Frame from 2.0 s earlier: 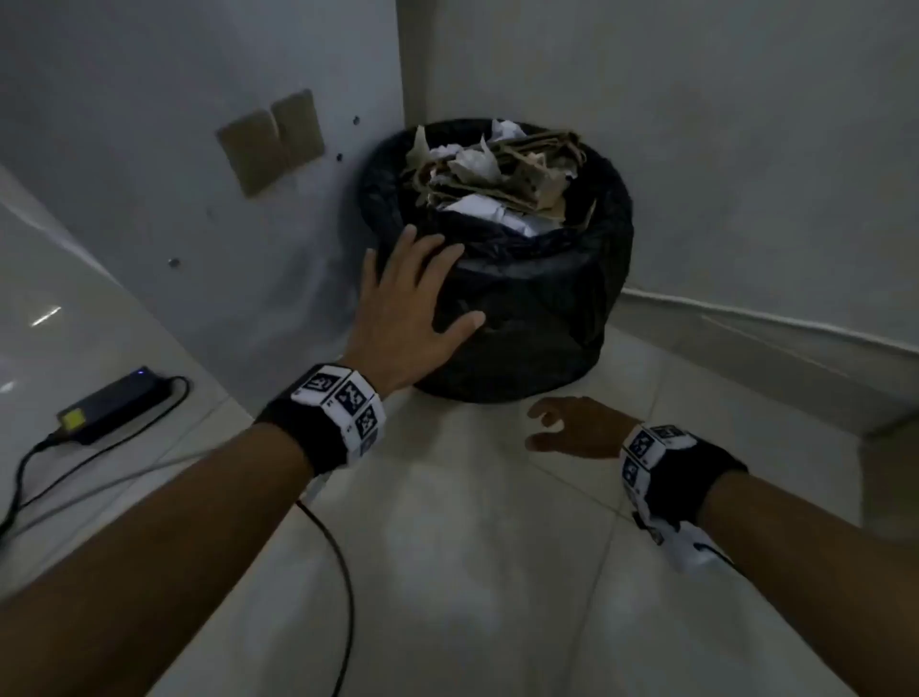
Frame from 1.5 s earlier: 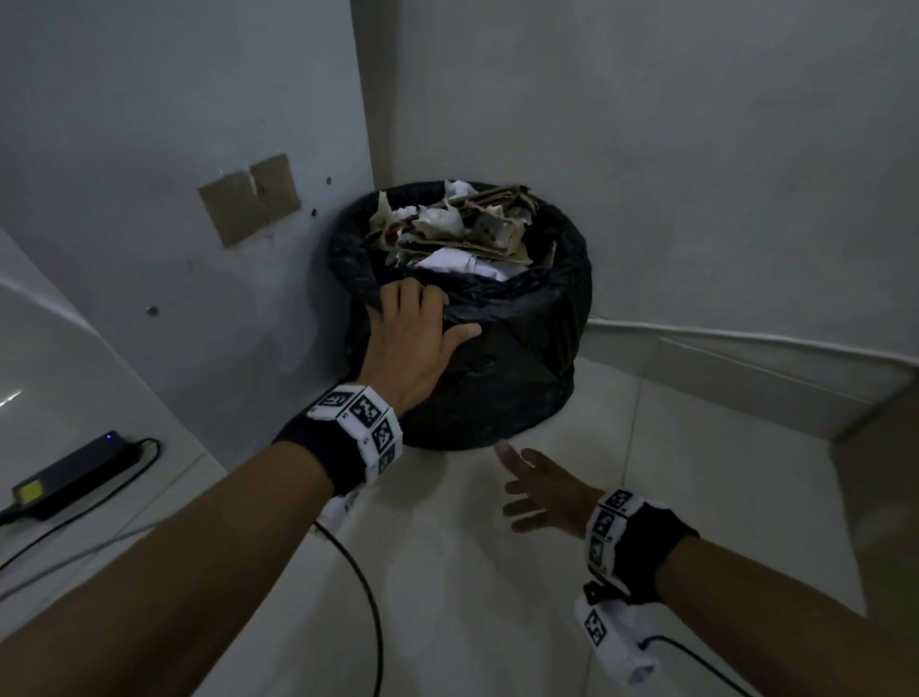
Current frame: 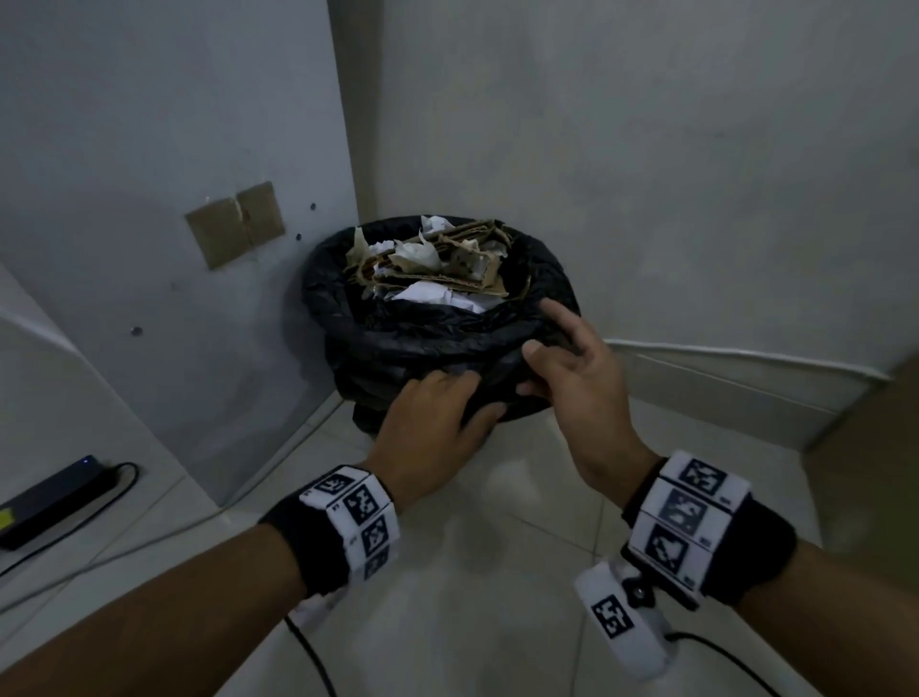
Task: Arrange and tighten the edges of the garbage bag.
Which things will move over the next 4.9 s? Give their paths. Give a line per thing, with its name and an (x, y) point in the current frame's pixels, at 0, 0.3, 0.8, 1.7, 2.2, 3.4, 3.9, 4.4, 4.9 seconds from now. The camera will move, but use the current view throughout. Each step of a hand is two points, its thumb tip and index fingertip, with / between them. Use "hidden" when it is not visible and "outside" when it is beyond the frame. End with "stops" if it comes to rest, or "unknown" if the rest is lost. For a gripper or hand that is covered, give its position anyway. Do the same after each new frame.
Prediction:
black garbage bag with red drawstring: (441, 319) (435, 301) (440, 295) (437, 298) (444, 300) (443, 305) (434, 307) stops
left hand: (505, 406)/(474, 406) (436, 358)/(410, 362) (451, 323)/(436, 305) (482, 330)/(462, 347) (422, 301)/(401, 340) (489, 337)/(470, 359) (380, 316)/(381, 321) (516, 360)/(489, 343) (464, 361)/(430, 389)
right hand: (529, 341)/(541, 299) (443, 437)/(440, 353) (492, 333)/(484, 328) (544, 357)/(533, 355) (479, 315)/(484, 300) (601, 293)/(607, 282) (507, 340)/(510, 349) (586, 336)/(546, 381) (576, 274)/(569, 296)

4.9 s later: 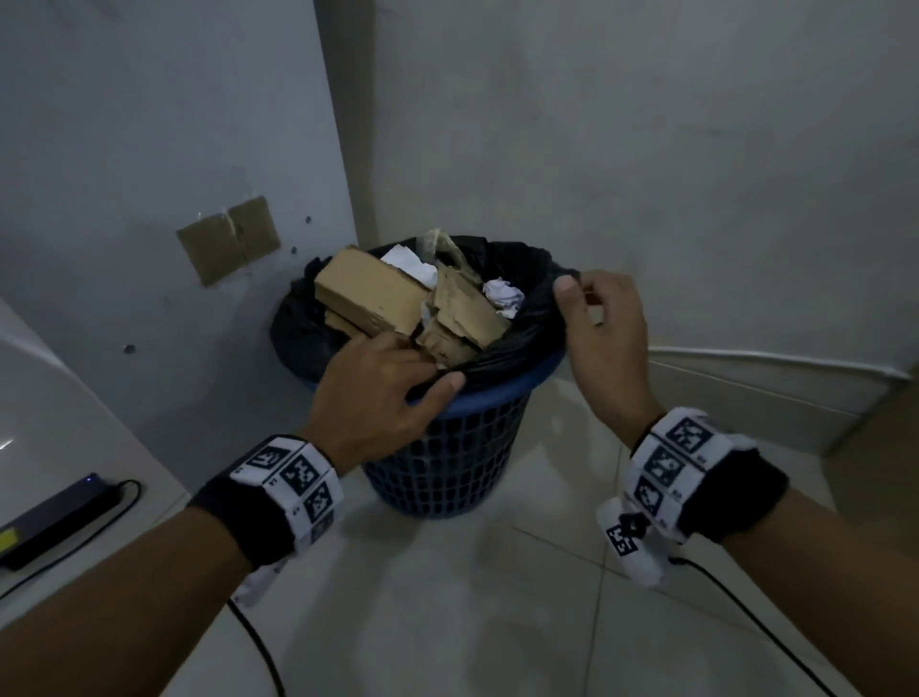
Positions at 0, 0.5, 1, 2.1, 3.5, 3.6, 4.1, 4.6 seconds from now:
black garbage bag with red drawstring: (422, 319) (400, 312) (403, 320) (387, 312) (391, 329) stops
left hand: (454, 370)/(421, 399) (339, 314)/(344, 281) (508, 378)/(480, 348) (464, 346)/(472, 319) (332, 295)/(325, 320) (353, 299)/(354, 309) (440, 357)/(424, 375) (429, 389)/(424, 371)
right hand: (567, 276)/(562, 300) (459, 363)/(467, 376) (570, 335)/(549, 347) (489, 341)/(493, 326) (472, 352)/(481, 356) (474, 344)/(483, 362) (500, 339)/(498, 352) (474, 363)/(476, 349)

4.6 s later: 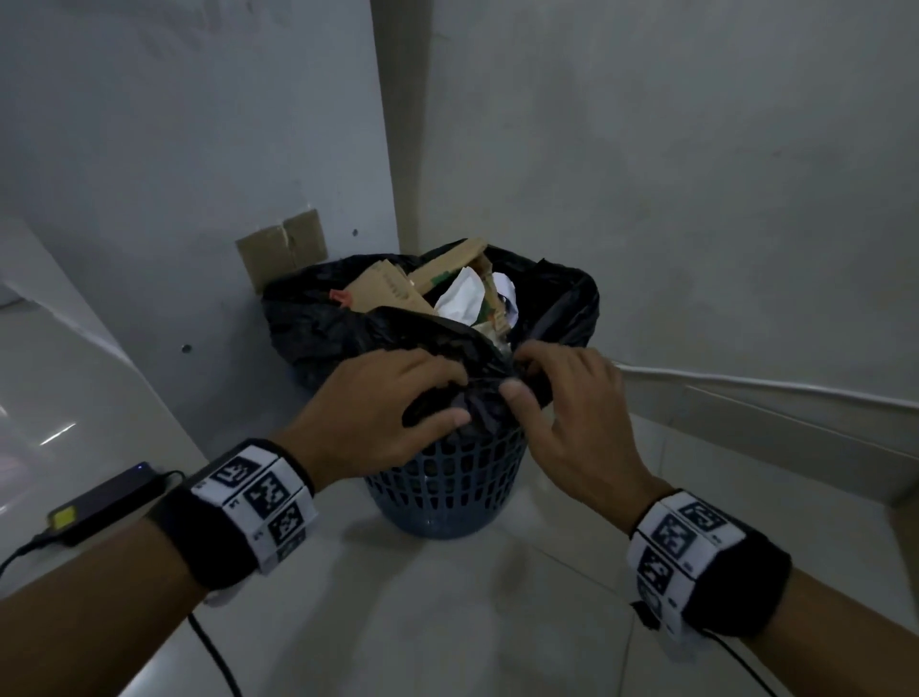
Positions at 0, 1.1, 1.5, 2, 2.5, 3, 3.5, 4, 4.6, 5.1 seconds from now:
black garbage bag with red drawstring: (432, 341) (427, 336) (427, 340) (410, 334) (400, 333) (399, 333) (395, 324) (402, 316) (408, 322) (414, 327)
left hand: (466, 404)/(461, 386) (498, 384)/(482, 390) (467, 392)/(439, 421) (449, 328)/(461, 323) (509, 346)/(491, 361) (635, 331)/(633, 263) (591, 321)/(568, 336) (535, 323)/(515, 319) (461, 310)/(467, 282) (345, 283)/(326, 246)
right hand: (512, 381)/(514, 367) (573, 346)/(550, 382) (559, 325)/(553, 337) (514, 378)/(503, 376) (556, 318)/(551, 330) (643, 287)/(638, 275) (715, 286)/(736, 258) (751, 313)/(733, 298) (535, 282)/(528, 252) (415, 313)/(418, 260)

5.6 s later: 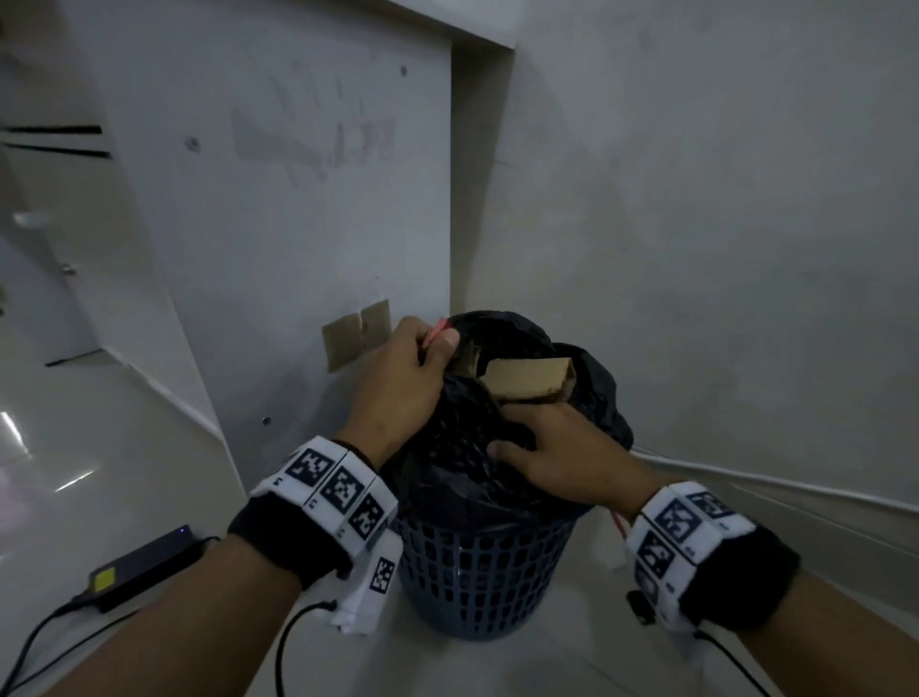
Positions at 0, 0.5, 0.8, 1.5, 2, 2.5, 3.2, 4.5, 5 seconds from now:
black garbage bag with red drawstring: (495, 424) (471, 408) (470, 420) (492, 419) (500, 416) (521, 412) (525, 416) (505, 412) (506, 413)
left hand: (452, 326)/(443, 348) (455, 274)/(466, 280) (396, 269)/(406, 280) (462, 310)/(494, 321) (403, 294)/(434, 317) (483, 321)/(520, 336) (515, 306)/(558, 344) (548, 357)/(566, 359) (534, 363)/(548, 328)
right hand: (482, 440)/(481, 430) (415, 313)/(417, 273) (412, 322)/(425, 338) (468, 348)/(466, 355) (519, 387)/(517, 354) (566, 425)/(605, 427) (671, 322)/(628, 317) (577, 319)/(562, 331) (577, 328)/(565, 345)

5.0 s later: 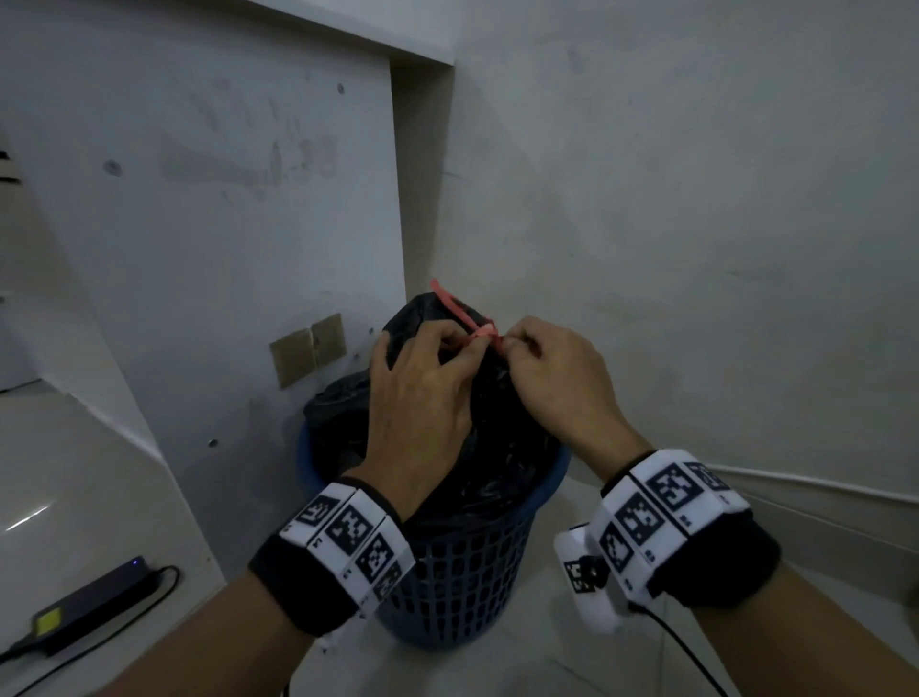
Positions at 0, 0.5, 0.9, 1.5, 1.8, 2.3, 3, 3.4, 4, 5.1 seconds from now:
black garbage bag with red drawstring: (448, 420) (457, 423) (457, 414) (471, 422) (473, 430) (465, 423) (460, 429) stops
left hand: (471, 370)/(486, 335) (461, 341)/(480, 366) (375, 308)/(373, 356) (354, 336)/(359, 365) (385, 310)/(451, 313) (508, 343)/(529, 348) (463, 317)/(496, 339) (493, 328)/(502, 320) (491, 375)/(501, 336) (413, 374)/(399, 407)
right hand: (513, 334)/(504, 350) (526, 346)/(526, 365) (567, 329)/(584, 364) (588, 344)/(611, 364) (609, 322)/(565, 336) (531, 300)/(519, 281) (513, 335)/(495, 328) (482, 360)/(494, 376) (509, 362)/(524, 384) (591, 363)/(585, 381)

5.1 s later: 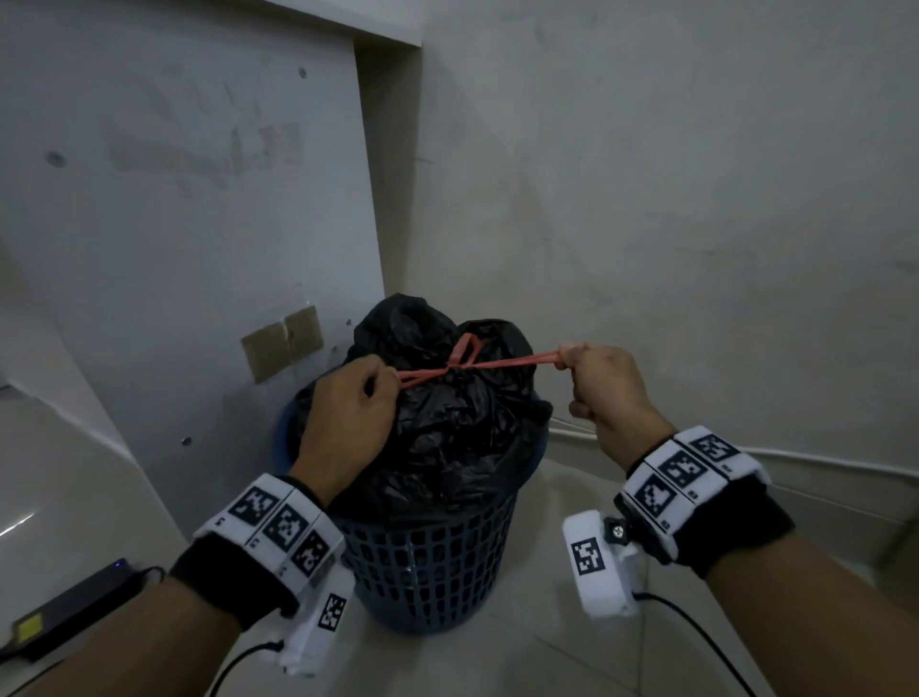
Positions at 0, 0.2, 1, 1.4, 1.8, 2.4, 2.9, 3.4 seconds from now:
black garbage bag with red drawstring: (431, 417) (430, 417) (421, 418) stops
left hand: (386, 364)/(372, 397) (396, 365)/(380, 390) (412, 359)/(426, 390) (446, 371)/(459, 377) (386, 322)/(428, 367) (384, 357)/(407, 392) (415, 381)/(400, 407) (392, 358)/(404, 383)
right hand: (565, 347)/(558, 365) (563, 328)/(546, 355) (416, 435)/(433, 374) (447, 356)/(475, 391) (408, 414)/(428, 391) (401, 442)/(407, 381) (427, 375)/(454, 402) (402, 389)/(394, 348)

